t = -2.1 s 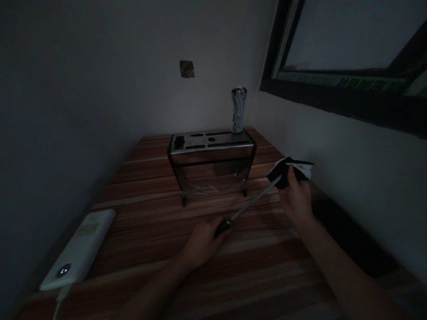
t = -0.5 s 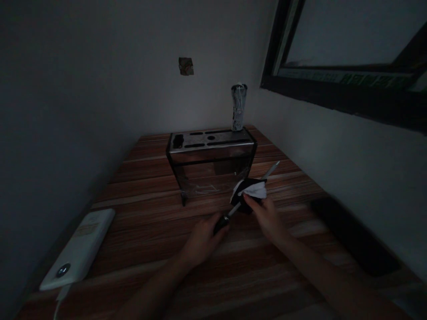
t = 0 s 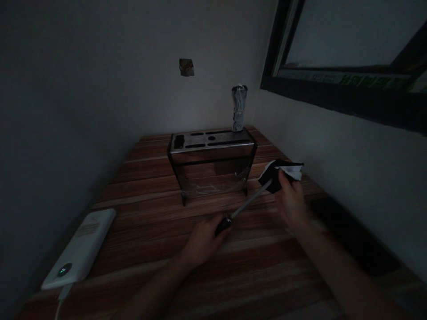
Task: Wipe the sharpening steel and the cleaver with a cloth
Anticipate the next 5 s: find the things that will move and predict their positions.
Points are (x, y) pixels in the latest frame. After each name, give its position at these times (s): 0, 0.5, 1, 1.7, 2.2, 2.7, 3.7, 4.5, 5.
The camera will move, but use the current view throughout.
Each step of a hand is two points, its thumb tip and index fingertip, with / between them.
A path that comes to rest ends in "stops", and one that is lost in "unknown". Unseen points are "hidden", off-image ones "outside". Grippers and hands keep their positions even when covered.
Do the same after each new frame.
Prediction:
sharpening steel with black handle: (244, 205) (244, 207) (243, 206) (244, 201) (244, 201) (244, 201) (245, 204) (248, 210) (249, 220)
black and white cloth: (279, 174) (289, 171) (276, 176) (241, 200) (240, 202) (245, 196) (276, 177) (288, 173) (261, 182)
left hand: (229, 229)/(228, 228) (229, 229)/(230, 228) (229, 228)/(229, 227) (228, 227)/(228, 224) (228, 227)/(229, 221) (228, 227)/(228, 224) (228, 228)/(229, 226) (228, 231)/(229, 226) (226, 239)/(228, 235)
right hand: (280, 170)/(278, 171) (289, 165)/(287, 167) (275, 173)/(272, 172) (233, 208)/(235, 202) (230, 213)/(232, 205) (237, 202)/(236, 198) (276, 173)/(273, 173) (291, 169)/(285, 168) (261, 179)/(257, 180)

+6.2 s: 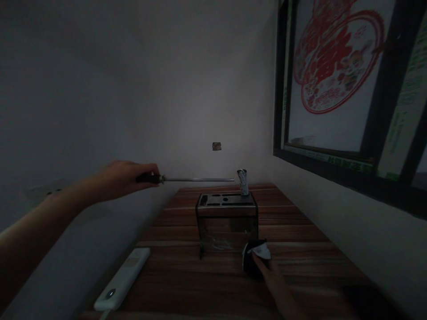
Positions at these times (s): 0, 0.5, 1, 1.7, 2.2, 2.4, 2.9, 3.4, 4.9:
sharpening steel with black handle: (181, 180) (191, 174) (190, 177) (191, 176) (193, 178) (196, 175) (213, 169) (221, 167) (226, 206)
left hand: (156, 183)/(156, 180) (169, 168)/(170, 165) (167, 170)/(168, 168) (171, 168)/(172, 167) (175, 168)/(176, 166) (179, 165)/(182, 163) (203, 153)/(201, 151) (211, 153)/(217, 151) (220, 195)/(227, 193)

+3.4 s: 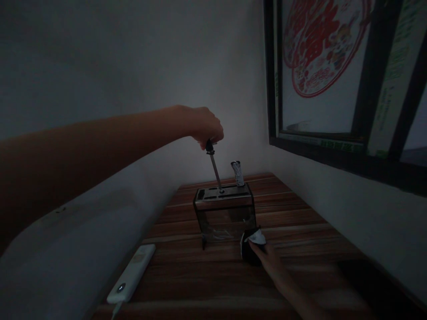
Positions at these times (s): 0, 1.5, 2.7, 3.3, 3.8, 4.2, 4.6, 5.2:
sharpening steel with black handle: (213, 161) (223, 198) (219, 195) stops
black and white cloth: (253, 244) (253, 244) (247, 246) (240, 263) (237, 256) (240, 257) (241, 257) (244, 257)
left hand: (202, 148)/(208, 145) (216, 188)/(223, 185) (227, 247)/(228, 247) (233, 259)/(236, 252) (235, 246)/(241, 250) (235, 246)/(240, 243) (242, 255)/(244, 247) (246, 257)/(246, 249)
right hand: (250, 241)/(249, 240) (250, 241)/(250, 238) (247, 250)/(243, 244) (248, 273)/(236, 267) (249, 260)/(239, 256) (262, 218)/(260, 233) (237, 181)/(234, 179) (239, 183)/(240, 184)

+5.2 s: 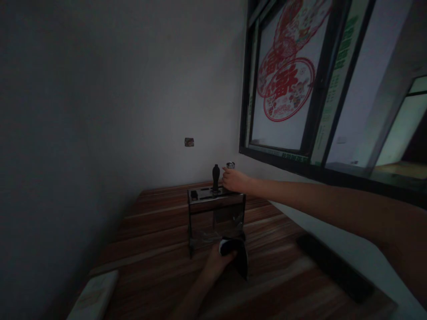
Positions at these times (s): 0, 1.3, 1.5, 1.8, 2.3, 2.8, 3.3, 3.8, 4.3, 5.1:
black and white cloth: (235, 253) (238, 258) (238, 259) (238, 260) (237, 261) (217, 251) (214, 251) (213, 252) (202, 214) (233, 235)
cleaver with patterned silver handle: (228, 197) (227, 177) (228, 163) (232, 148) (263, 165) (226, 221) (224, 222) (222, 222) (223, 222) hidden
left hand: (238, 253)/(235, 245) (239, 258)/(238, 251) (240, 259)/(239, 253) (241, 260)/(239, 253) (240, 261)/(238, 253) (220, 249)/(218, 244) (218, 249)/(216, 244) (216, 250)/(214, 244) (201, 215)/(197, 213) (238, 254)/(247, 237)
right hand: (227, 184)/(227, 184) (233, 161)/(236, 165) (231, 145)/(240, 148) (243, 125)/(265, 124) (272, 194)/(275, 196) (229, 253)/(233, 259) (227, 256)/(234, 263) (228, 257)/(235, 263) (226, 262)/(237, 264) unknown

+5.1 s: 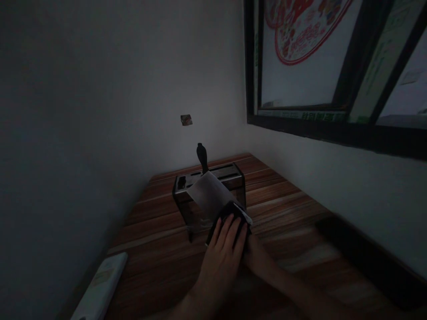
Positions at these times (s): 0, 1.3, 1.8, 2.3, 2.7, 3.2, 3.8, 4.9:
black and white cloth: (230, 224) (232, 221) (202, 188) (207, 194) (231, 221) (232, 222) (208, 200) (207, 200)
cleaver with patterned silver handle: hidden (219, 203) (225, 211) (227, 211) (218, 205) (218, 204) (224, 210) (223, 210)
left hand: (235, 245)/(247, 227) (249, 253)/(255, 226) (219, 206)/(219, 184) (229, 215)/(223, 188) (253, 253)/(252, 220) (252, 260)/(254, 224) (227, 226)/(226, 197) (229, 225)/(224, 195)

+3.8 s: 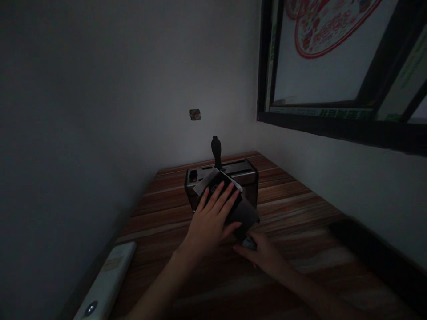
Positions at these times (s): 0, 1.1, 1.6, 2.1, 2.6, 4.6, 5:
black and white cloth: (220, 195) (219, 194) (245, 220) (244, 221) (219, 192) (243, 219) (230, 204)
cleaver with patterned silver handle: (234, 206) (232, 206) (226, 201) (227, 201) (232, 206) (225, 200) (224, 199)
left hand: (238, 221)/(239, 193) (241, 221)/(237, 191) (261, 252)/(267, 223) (262, 253)/(267, 223) (237, 216)/(237, 189) (264, 250)/(266, 219) (249, 230)/(252, 203)
right hand: (234, 246)/(234, 237) (236, 249)/(235, 242) (244, 245)/(237, 225) (242, 246)/(235, 226) (235, 248)/(235, 242) (244, 245)/(234, 230) (237, 247)/(234, 244)

